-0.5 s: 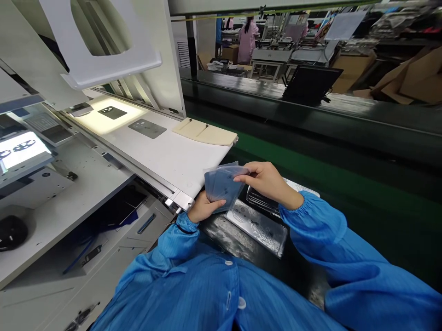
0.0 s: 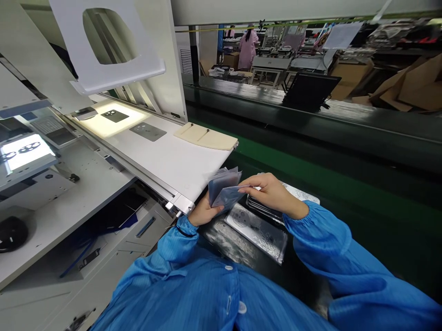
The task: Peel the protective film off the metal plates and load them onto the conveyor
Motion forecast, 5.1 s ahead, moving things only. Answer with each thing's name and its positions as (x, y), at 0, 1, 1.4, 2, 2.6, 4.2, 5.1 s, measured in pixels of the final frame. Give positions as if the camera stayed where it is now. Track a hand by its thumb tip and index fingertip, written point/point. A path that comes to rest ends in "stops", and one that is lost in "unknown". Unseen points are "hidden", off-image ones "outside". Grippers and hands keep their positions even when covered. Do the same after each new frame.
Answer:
bunch of film-covered plates: (224, 189) (222, 192) (219, 201) (220, 202) (227, 233) (215, 213) (219, 204)
gray metal plate with cutouts: (297, 193) (297, 193) (277, 190) (285, 194) (180, 150) (160, 139) (160, 139)
left hand: (226, 207)/(223, 186) (226, 210)/(227, 195) (222, 214)/(226, 206) (218, 216)/(226, 205) (216, 236)/(232, 227) (215, 226)/(230, 216) (222, 218)/(227, 203)
right hand: (239, 188)/(235, 190) (226, 197)/(227, 198) (284, 202)/(280, 189) (290, 210)/(283, 203) (198, 158)/(192, 153) (207, 202)/(207, 193) (235, 193)/(225, 195)

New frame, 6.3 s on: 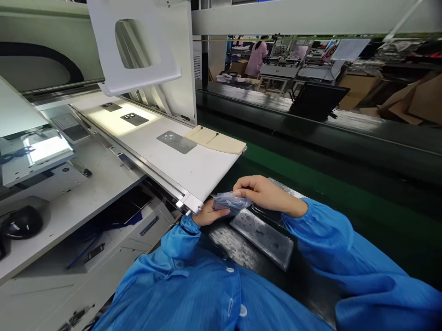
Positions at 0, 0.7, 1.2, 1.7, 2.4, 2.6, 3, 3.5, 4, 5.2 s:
bunch of film-covered plates: (230, 203) (227, 203) (231, 203) (229, 198) (226, 200) (230, 200) (228, 203) (229, 201) (226, 203) (223, 197)
clear plastic film: hidden hidden hidden (229, 185) (226, 189) (230, 188) (227, 191) (236, 189) (228, 195) hidden
left hand: (230, 210)/(234, 202) (231, 210)/(232, 193) (231, 210)/(235, 198) (227, 221)/(235, 198) (233, 218)/(241, 209) (231, 224)/(243, 207) (231, 225)/(242, 208) (231, 213)/(240, 207) (232, 214)/(236, 202) (230, 215)/(235, 210)
right hand: (234, 190)/(235, 197) (238, 186)/(234, 190) (237, 213)/(223, 179) (244, 186)/(234, 190) (243, 193)/(232, 193) (246, 181)/(237, 186) (245, 185)/(238, 191) (242, 188)/(238, 189) (240, 189)/(234, 195) unknown

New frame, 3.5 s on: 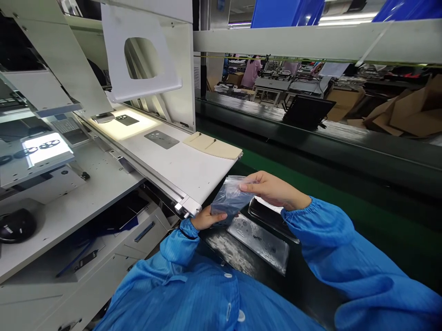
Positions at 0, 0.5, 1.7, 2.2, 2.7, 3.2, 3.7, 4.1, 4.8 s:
bunch of film-covered plates: (227, 204) (223, 207) (221, 201) (215, 203) (219, 209) (229, 233) (227, 242) (224, 236) (222, 230)
gray metal plate with cutouts: (273, 204) (273, 204) (273, 204) (273, 204) (273, 204) (284, 195) (190, 153) (187, 148) (187, 147)
clear plastic film: (233, 192) (225, 197) hidden hidden hidden hidden hidden hidden hidden
left hand: (228, 216)/(236, 210) (229, 217)/(233, 205) (227, 218)/(232, 214) (226, 219)/(230, 215) (227, 222)/(230, 216) (226, 237)/(235, 224) (215, 246)/(233, 229) (210, 252)/(230, 227) (213, 237)/(228, 222)

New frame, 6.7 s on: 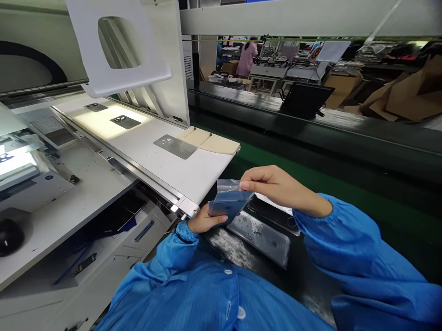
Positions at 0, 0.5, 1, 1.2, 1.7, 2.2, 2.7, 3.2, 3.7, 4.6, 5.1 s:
clear plastic film: (230, 189) (232, 182) (265, 197) (264, 201) (262, 209) (257, 200) (251, 191) (244, 180) (258, 177) (230, 198) (251, 205)
right hand: (238, 184)/(243, 193) (243, 169)/(241, 173) (260, 199)/(256, 192) (244, 194)/(241, 194) (249, 197)/(242, 196) (252, 186)/(242, 189) (245, 191)/(235, 190) (265, 162)/(260, 167) (290, 145)/(274, 145) (233, 191)/(229, 196) (235, 193)/(235, 197)

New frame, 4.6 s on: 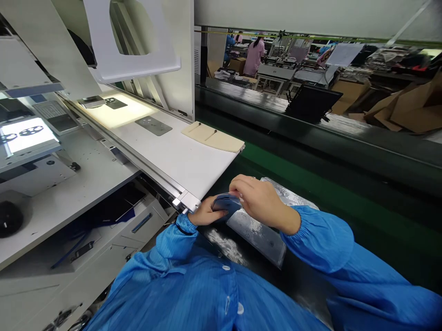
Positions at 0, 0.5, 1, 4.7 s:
bunch of film-covered plates: (225, 205) (229, 205) (229, 208) (219, 217)
gray metal plate with cutouts: (290, 195) hidden hidden (260, 162)
clear plastic film: (233, 196) (255, 204) (262, 210) hidden
left hand: (230, 214)/(233, 198) (230, 215)/(233, 200) (231, 218)/(234, 207) (221, 221)/(235, 221)
right hand: (237, 189)/(233, 193) (239, 191)/(239, 195) (238, 195)/(246, 202) (276, 157)/(279, 142)

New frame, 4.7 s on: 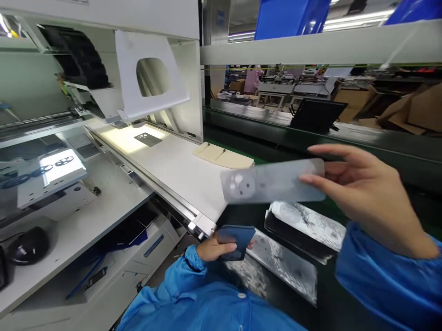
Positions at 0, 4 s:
bunch of film-covered plates: (235, 242) (272, 251)
gray metal plate with cutouts: (273, 182) (197, 160)
left hand: (238, 247)/(253, 246) (261, 264)/(265, 246)
right hand: (289, 179)/(290, 164) (275, 264)/(248, 262)

